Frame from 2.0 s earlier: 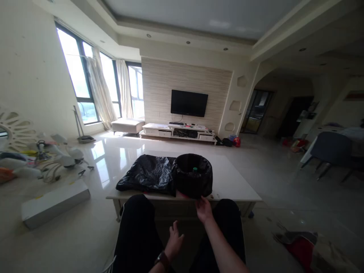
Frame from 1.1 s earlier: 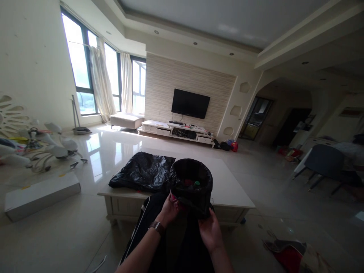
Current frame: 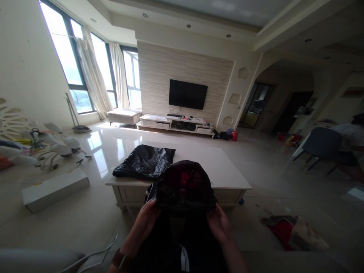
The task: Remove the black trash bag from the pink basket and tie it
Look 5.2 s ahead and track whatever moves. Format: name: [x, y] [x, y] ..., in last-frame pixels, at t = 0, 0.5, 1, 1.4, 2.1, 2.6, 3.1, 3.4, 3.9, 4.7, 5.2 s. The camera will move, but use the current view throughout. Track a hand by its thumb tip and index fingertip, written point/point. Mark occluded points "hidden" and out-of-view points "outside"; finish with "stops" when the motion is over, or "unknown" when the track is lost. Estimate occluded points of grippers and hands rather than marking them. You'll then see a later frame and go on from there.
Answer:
black trash bag with red drawstring: [184, 190] [186, 198] [188, 204] [186, 205] [187, 206] [186, 213] [184, 216] [186, 221] [186, 224] [190, 230] [188, 231]
left hand: [157, 200]/[157, 199] [157, 210]/[156, 203] [156, 220]/[158, 216] [155, 223]/[151, 234] [147, 228]/[149, 217] [144, 228]/[134, 235] [135, 224]/[136, 221] [143, 229]/[134, 231] [147, 234]/[146, 235] [153, 238]/[153, 233] [144, 233]/[147, 235]
right hand: [213, 203]/[214, 200] [222, 205]/[225, 200] [230, 210]/[229, 202] [222, 210]/[220, 208] [229, 216]/[227, 218] [232, 218]/[232, 215] [234, 219]/[233, 220] [228, 222]/[235, 231] [228, 224]/[235, 232] [234, 225]/[232, 229] [232, 223]/[235, 225]

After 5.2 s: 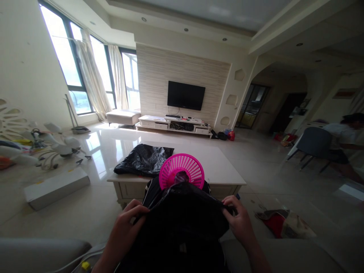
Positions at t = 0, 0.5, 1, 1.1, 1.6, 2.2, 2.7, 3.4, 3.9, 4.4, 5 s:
left hand: [146, 213]/[148, 215] [140, 210]/[141, 202] [142, 204]/[137, 200] [142, 204]/[136, 199] [146, 217]/[140, 213] [141, 212]/[137, 204] [140, 209]/[134, 203] [141, 213]/[139, 208] [144, 215]/[143, 207] [144, 213]/[141, 210] [141, 213]/[138, 205]
right hand: [222, 206]/[224, 208] [228, 200]/[230, 202] [203, 246]/[193, 229] [201, 245]/[188, 225] [203, 242]/[196, 222] [218, 214]/[210, 212] [222, 219]/[219, 202] [222, 208]/[221, 204] [220, 210]/[220, 202] [227, 205]/[228, 203] [233, 207]/[234, 204]

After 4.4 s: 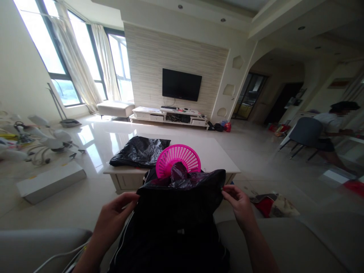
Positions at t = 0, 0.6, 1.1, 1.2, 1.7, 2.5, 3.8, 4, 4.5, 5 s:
black trash bag with red drawstring: [181, 193] [179, 193] [178, 189] [179, 190] [177, 195] [175, 193] [173, 188] [173, 188] [184, 190] [172, 194]
left hand: [141, 201]/[138, 198] [138, 201]/[134, 194] [129, 205]/[124, 199] [130, 207]/[128, 201] [135, 212]/[132, 217] [121, 229]/[126, 230] unknown
right hand: [221, 191]/[222, 189] [227, 192]/[228, 189] [235, 196]/[231, 195] [233, 196]/[229, 196] [237, 204]/[234, 209] [218, 209]/[220, 216] [227, 206]/[224, 187] [224, 212]/[222, 182] [242, 209]/[237, 178] [231, 209]/[222, 193]

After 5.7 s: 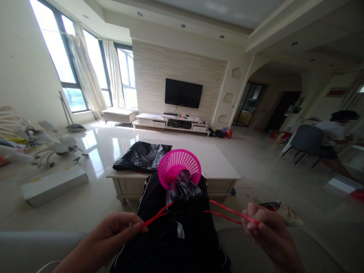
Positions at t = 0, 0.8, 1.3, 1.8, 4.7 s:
black trash bag with red drawstring: [184, 194] [172, 194] [179, 191] [177, 193] [213, 152]
right hand: [261, 226]/[253, 235] [222, 224]/[221, 233] [249, 243]/[237, 248] outside/[212, 210] [240, 129]/[236, 128]

